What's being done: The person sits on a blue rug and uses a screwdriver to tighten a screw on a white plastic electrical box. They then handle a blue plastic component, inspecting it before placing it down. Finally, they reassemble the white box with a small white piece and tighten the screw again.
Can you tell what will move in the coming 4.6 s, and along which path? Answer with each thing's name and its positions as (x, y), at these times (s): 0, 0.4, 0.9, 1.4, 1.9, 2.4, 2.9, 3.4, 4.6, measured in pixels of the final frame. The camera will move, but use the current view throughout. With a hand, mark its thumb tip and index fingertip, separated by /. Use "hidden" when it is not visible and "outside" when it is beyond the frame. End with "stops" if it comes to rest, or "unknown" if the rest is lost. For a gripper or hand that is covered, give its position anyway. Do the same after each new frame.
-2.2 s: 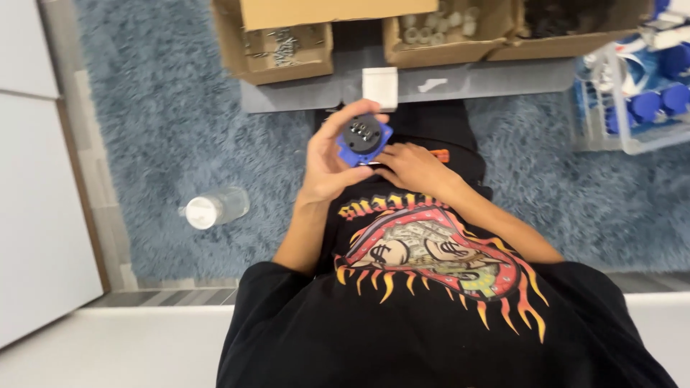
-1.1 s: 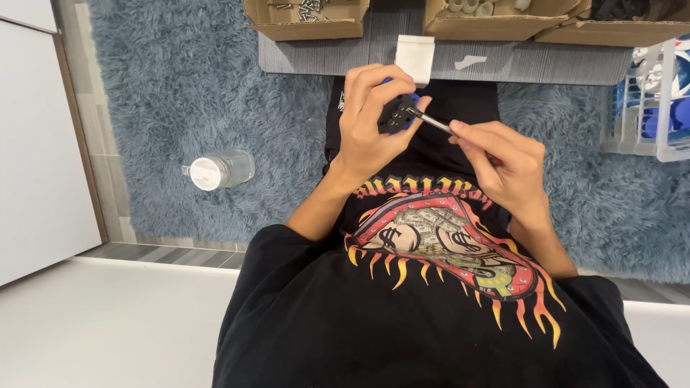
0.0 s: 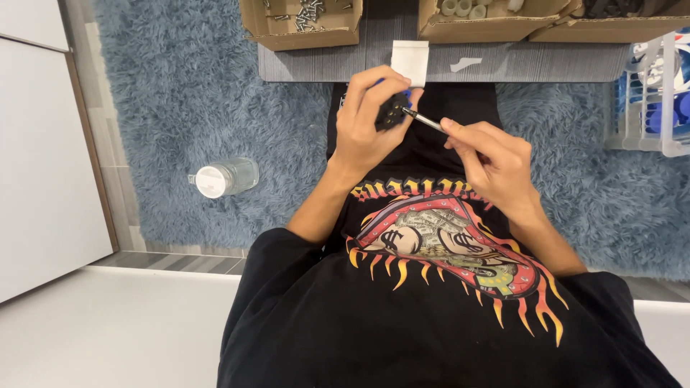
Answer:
blue and black lidded socket: (394, 109) (396, 111) (399, 110) (384, 105) (390, 107) (389, 107) (355, 81) (401, 98) (437, 115)
orange-handled screwdriver: (456, 136) (455, 140) (455, 140) (461, 136) (456, 140) (442, 144) (433, 144) (441, 151) (441, 151)
left hand: (417, 90)/(403, 83) (422, 92)/(404, 84) (421, 94)/(409, 87) (407, 85)/(390, 79) (417, 90)/(398, 81) (413, 88)/(396, 82) (376, 101)/(360, 53) (389, 84)/(405, 79) (417, 96)/(452, 106)
right hand: (456, 134)/(445, 124) (450, 138)/(439, 127) (452, 135)/(437, 127) (454, 132)/(441, 121) (445, 135)/(432, 126) (432, 143)/(422, 128) (414, 146)/(411, 135) (433, 114)/(447, 85) (480, 83)/(462, 98)

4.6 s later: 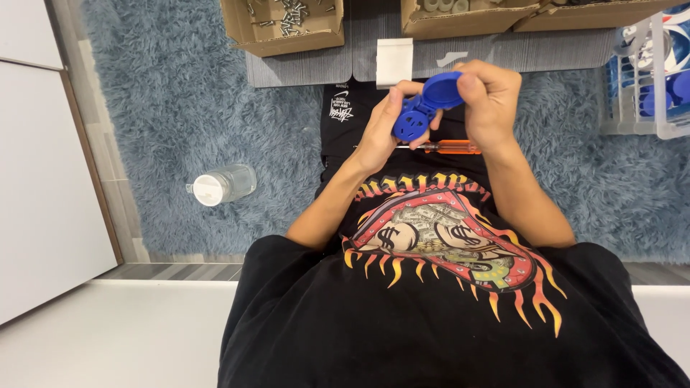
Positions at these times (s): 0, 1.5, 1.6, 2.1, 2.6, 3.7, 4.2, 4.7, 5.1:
left hand: (399, 91)/(436, 100) (431, 133)/(422, 80) (430, 126)/(425, 82) (420, 127)/(413, 74) (426, 135)/(410, 64) (424, 135)/(413, 67) (425, 133)/(417, 80) (424, 139)/(412, 73) (418, 128)/(415, 82)
right hand: (463, 75)/(447, 91) (453, 115)/(446, 80) (444, 112)/(441, 81) (437, 114)/(441, 93) (448, 113)/(453, 79) (446, 109)/(450, 87) (458, 121)/(455, 73) (445, 122)/(452, 91) (444, 120)/(455, 87)

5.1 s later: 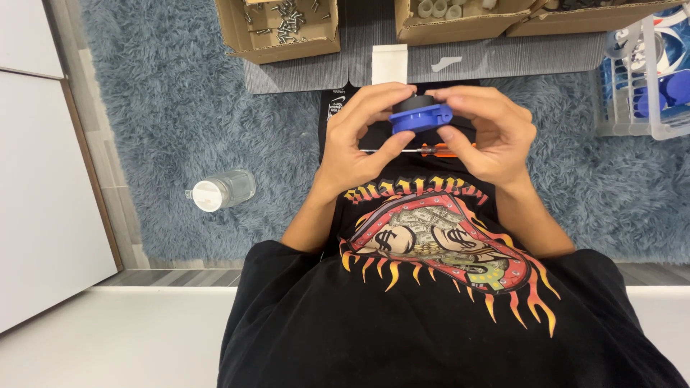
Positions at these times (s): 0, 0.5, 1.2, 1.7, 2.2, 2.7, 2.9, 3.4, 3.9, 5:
blue and black lidded socket: (419, 115) (417, 116) (417, 114) (413, 114) (410, 108) (402, 118) (402, 122) (389, 119) (362, 125) outside
left hand: (414, 135)/(409, 90) (411, 138)/(407, 85) (421, 139)/(408, 86) (423, 138)/(411, 87) (418, 134)/(400, 85) (411, 136)/(414, 89) (393, 119)/(413, 91) (402, 135)/(381, 98) (349, 100)/(384, 104) outside
right hand: (439, 126)/(449, 95) (435, 129)/(443, 106) (437, 131)/(447, 91) (429, 132)/(443, 92) (428, 128)/(433, 97) (426, 132)/(431, 94) (425, 131)/(428, 98) (422, 134)/(424, 104) (407, 143)/(404, 126) (407, 148)/(400, 132)

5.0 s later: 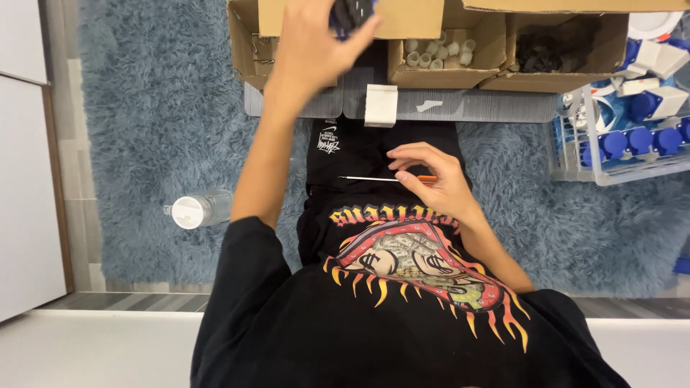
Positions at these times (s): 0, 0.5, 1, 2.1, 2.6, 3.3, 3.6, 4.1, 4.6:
white plastic electrical box: (381, 105) (381, 105) (381, 105) (403, 131) (417, 143) (404, 140) (398, 136) (405, 138) (410, 140)
right hand: (398, 172)/(393, 158) (394, 178)/(387, 163) (393, 173)/(388, 164) (435, 137)/(433, 111) (427, 149)/(436, 110) (399, 173)/(417, 127) (416, 171)/(417, 125) (413, 157)/(429, 129) (399, 166)/(443, 129)

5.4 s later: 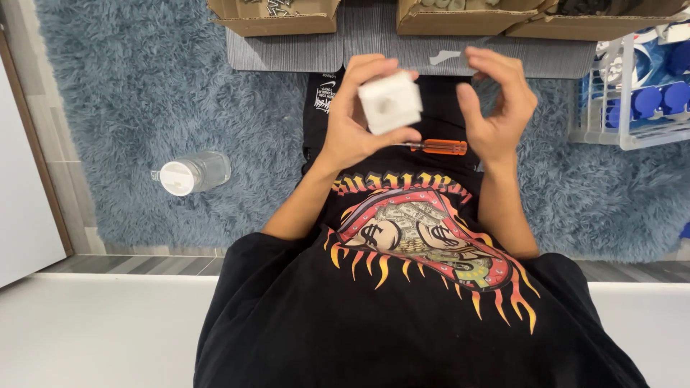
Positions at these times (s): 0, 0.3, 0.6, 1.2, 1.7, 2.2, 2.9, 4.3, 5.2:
white plastic electrical box: (390, 102) (388, 96) (391, 98) (396, 113) (397, 113) (390, 110) (389, 99) (400, 108) (399, 120)
small flat white piece: (444, 56) (444, 56) (436, 62) (443, 74) (462, 104) (439, 123) (441, 120) (426, 133) (444, 132)
left hand: (415, 139)/(393, 67) (406, 138)/(380, 69) (407, 144)/(371, 78) (414, 155)/(375, 92) (416, 155)/(391, 88) (417, 139)/(391, 67) (366, 113)/(382, 59) (377, 105)/(397, 71) (422, 161)/(392, 89)
right hand: (463, 81)/(469, 63) (438, 75)/(449, 57) (431, 75)/(436, 63) (448, 72)/(448, 74) (466, 103)/(472, 99) (440, 123)/(446, 115) (442, 123)/(449, 109) (435, 131)/(434, 128) (455, 128)/(455, 123)

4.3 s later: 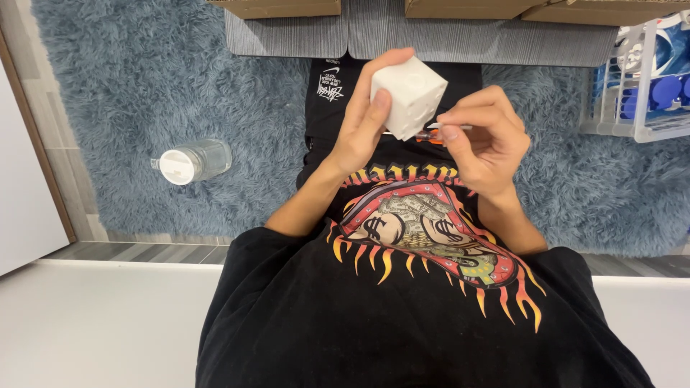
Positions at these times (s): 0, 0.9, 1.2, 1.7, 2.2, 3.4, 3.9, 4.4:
white plastic electrical box: (409, 97) (407, 110) (410, 118) (411, 116) (409, 114) (410, 105) (401, 119) (413, 96)
small flat white piece: (436, 125) (455, 123) (454, 124) (448, 127) (422, 138) (413, 132) (438, 79) (458, 36)
left hand: (385, 94)/(407, 57) (431, 154)/(401, 77) (432, 147)/(406, 94) (430, 136)/(415, 98) (431, 132)/(418, 88) (432, 124)/(426, 74) (400, 103)/(412, 84) (398, 101)/(408, 50)
right hand: (445, 123)/(444, 119) (467, 119)/(466, 113) (466, 121)/(465, 115) (461, 123)/(458, 115) (432, 137)/(426, 133) (427, 124)/(414, 125) (472, 52)/(466, 51) (463, 49)/(459, 41)

